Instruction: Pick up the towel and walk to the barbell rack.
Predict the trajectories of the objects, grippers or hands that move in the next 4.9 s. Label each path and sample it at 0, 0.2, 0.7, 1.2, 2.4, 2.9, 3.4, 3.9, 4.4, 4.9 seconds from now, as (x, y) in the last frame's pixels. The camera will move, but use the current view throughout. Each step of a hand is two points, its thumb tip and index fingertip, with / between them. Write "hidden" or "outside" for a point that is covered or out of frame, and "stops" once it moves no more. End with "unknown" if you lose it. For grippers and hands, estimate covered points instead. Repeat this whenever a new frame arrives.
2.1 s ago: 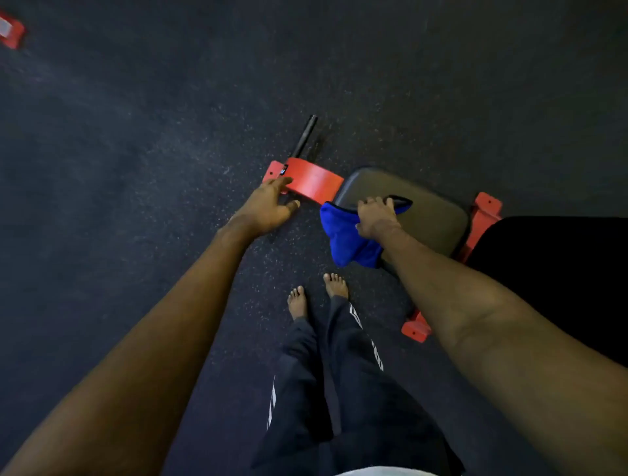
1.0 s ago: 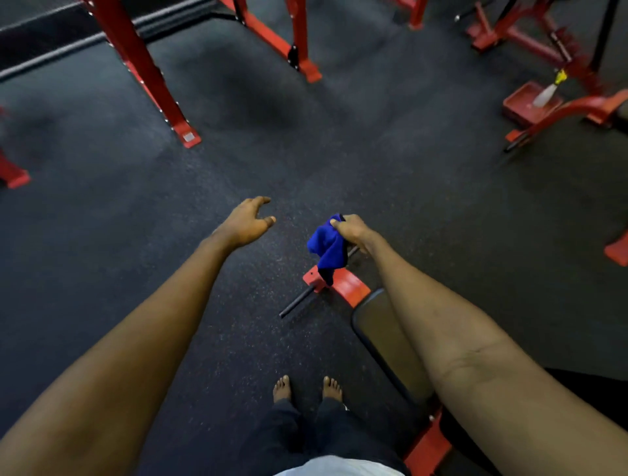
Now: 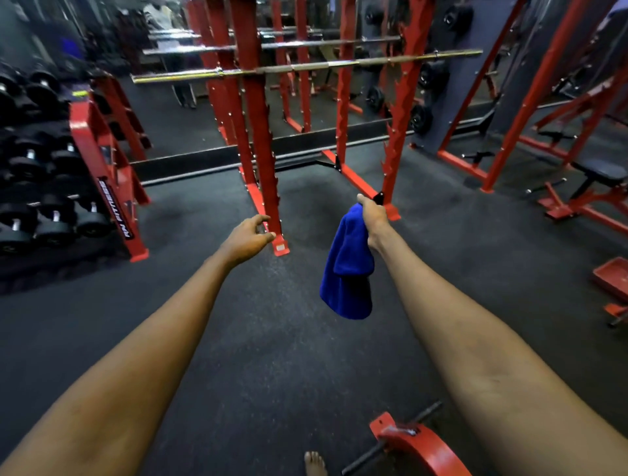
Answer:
blue and black towel: (348, 265) (330, 228) (291, 155) (241, 110) (204, 68) (201, 70) (198, 76) (194, 74) (199, 72) (179, 62)
left hand: (273, 232)/(267, 216) (254, 196)/(244, 180) (208, 133)/(201, 118) (195, 101)/(188, 90) (191, 86)/(198, 91) (152, 53)/(153, 47) (143, 59)/(144, 57) (139, 47)/(140, 46) (145, 50)/(142, 58) (163, 29)/(170, 39)
right hand: (353, 194)/(351, 201) (334, 160)/(331, 169) (290, 102)/(289, 109) (246, 60)/(240, 59) (209, 22)/(203, 18) (235, 34)/(235, 41) (232, 38)/(229, 36) (230, 44)/(234, 50) (233, 42)/(237, 52) (175, 27)/(183, 41)

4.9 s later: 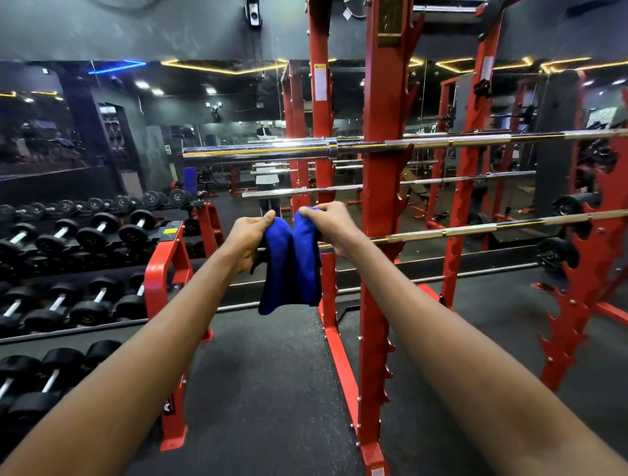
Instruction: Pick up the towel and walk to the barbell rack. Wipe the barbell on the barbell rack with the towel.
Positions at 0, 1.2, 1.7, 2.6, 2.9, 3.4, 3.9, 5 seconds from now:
blue and black towel: (290, 263) (292, 250) (280, 252) (267, 249) (264, 257) (265, 211) (251, 152) (223, 152)
left hand: (275, 212)/(283, 227) (277, 233)/(272, 225) (259, 236)/(268, 226) (255, 238)/(256, 207) (250, 232)/(245, 210) (223, 199)/(221, 189) (203, 159)/(198, 145) (166, 136)/(191, 145)
right hand: (297, 210)/(303, 227) (305, 227)/(308, 225) (290, 239)/(285, 225) (270, 242)/(276, 233) (258, 240)/(261, 238) (268, 200)/(272, 188) (251, 152)/(248, 132) (219, 151)/(227, 137)

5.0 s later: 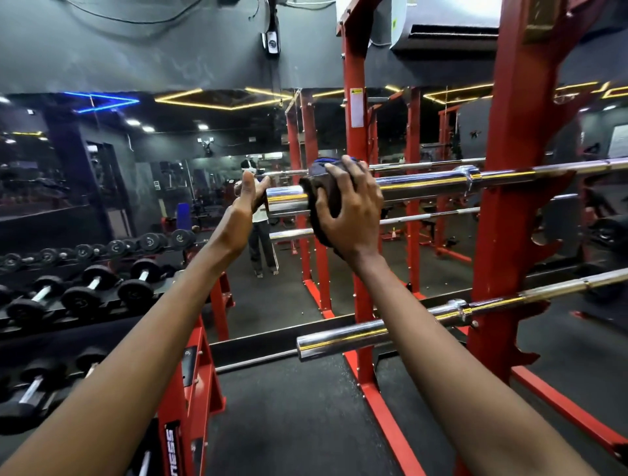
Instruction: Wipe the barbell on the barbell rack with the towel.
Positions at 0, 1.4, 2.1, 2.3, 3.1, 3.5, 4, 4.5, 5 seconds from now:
blue and black towel: (326, 192) (309, 229) (353, 212) (354, 179) (386, 175) (381, 170) (352, 203) (325, 233) (401, 221)
left hand: (249, 171)/(268, 183) (271, 179)/(284, 190) (272, 183)/(284, 193) (273, 182)/(282, 192) (315, 190)/(310, 186) (335, 178)/(324, 195) (338, 171)/(328, 191) (355, 169)/(342, 178) (401, 166)/(386, 177)
right hand: (321, 191)/(331, 169) (327, 217)/(313, 212) (365, 199)/(367, 205) (337, 189)/(369, 174) (384, 173)/(397, 150) (388, 173)/(405, 152) unknown

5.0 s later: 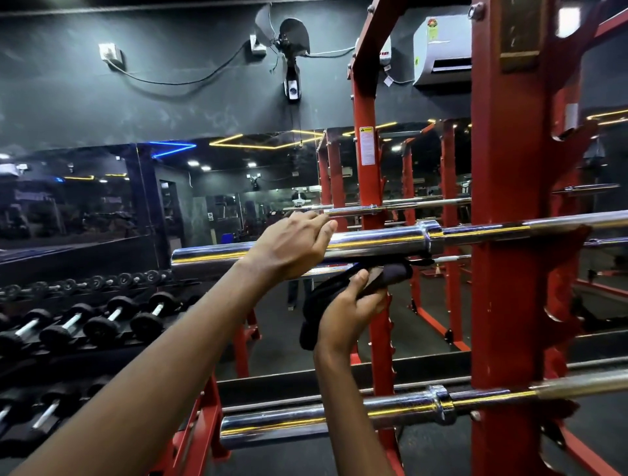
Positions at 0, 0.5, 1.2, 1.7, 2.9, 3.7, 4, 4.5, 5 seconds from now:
blue and black towel: (343, 287) (395, 247) (411, 223) (449, 230) (475, 217) (487, 214) (534, 207) (536, 211) (592, 200)
left hand: (332, 224)/(327, 234) (338, 223)/(322, 247) (377, 225)/(362, 244) (373, 225)/(360, 245) (450, 238)/(438, 215) (445, 247)/(439, 219) (461, 240)/(440, 224) (491, 232)/(475, 234) (490, 231)/(475, 234)
right hand: (363, 272)/(366, 268) (369, 273)/(390, 240) (409, 226)/(417, 192) (458, 240)/(456, 207) (470, 238)/(480, 207) (503, 256)/(495, 210) (557, 235)/(538, 193) (562, 250)/(538, 205) (618, 227)/(593, 179)

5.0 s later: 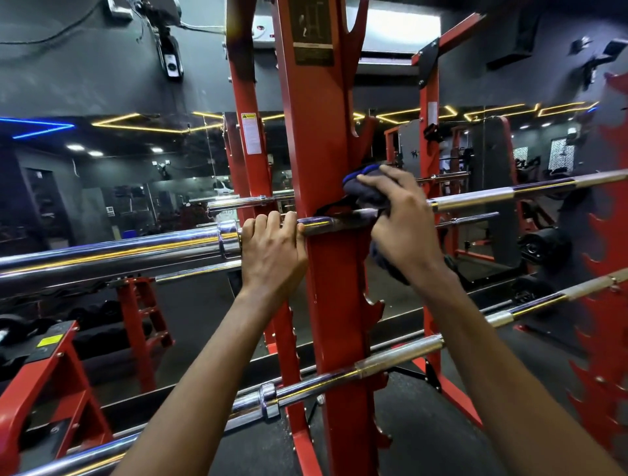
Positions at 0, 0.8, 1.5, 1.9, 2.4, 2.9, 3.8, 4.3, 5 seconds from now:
blue and black towel: (371, 194) (385, 197) (433, 190) (453, 189) (451, 219) (433, 220) (476, 195) (479, 193) (499, 188)
left hand: (295, 227)/(289, 230) (366, 229)/(358, 205) (387, 231)/(386, 200) (399, 219)/(392, 197) (399, 217)/(398, 197) (404, 217)/(406, 195) (418, 212)/(420, 193) (437, 202)/(419, 198) (439, 204)/(429, 193)
right hand: (390, 219)/(370, 175) (386, 215)/(384, 191) (435, 196)/(442, 176) (444, 201)/(454, 181) (458, 219)/(476, 209) (439, 218)/(450, 218) (473, 209)/(476, 184) (490, 193)/(497, 173) (505, 186)/(512, 173)

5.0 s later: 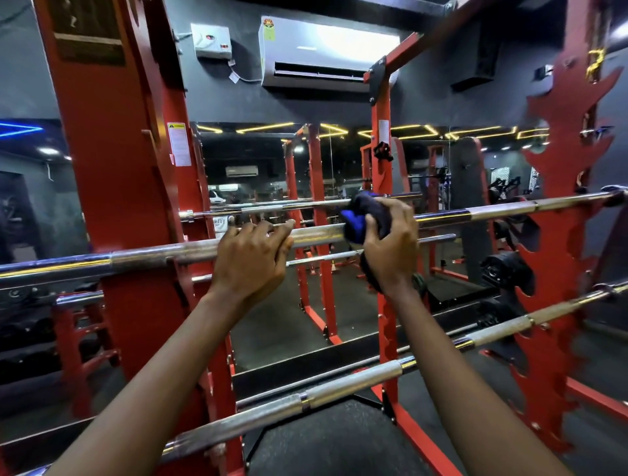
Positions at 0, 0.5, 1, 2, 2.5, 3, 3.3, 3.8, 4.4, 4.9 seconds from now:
blue and black towel: (365, 221) (373, 222) (384, 215) (425, 214) (411, 244) (430, 242) (428, 212) (432, 213) (472, 218) hidden
left hand: (285, 239)/(284, 224) (292, 243)/(293, 213) (321, 238)/(309, 214) (364, 230)/(359, 206) (367, 230)/(367, 206) (367, 228)/(364, 210) (368, 227)/(363, 210) (387, 224)/(375, 206) (409, 217)/(398, 199) unknown
right hand: (370, 219)/(380, 203) (365, 223)/(385, 205) (388, 218)/(382, 211) (409, 222)/(416, 207) (441, 230)/(437, 230) (444, 223)/(449, 219) (415, 227)/(419, 210) (425, 217)/(424, 201) (464, 220)/(474, 206) unknown

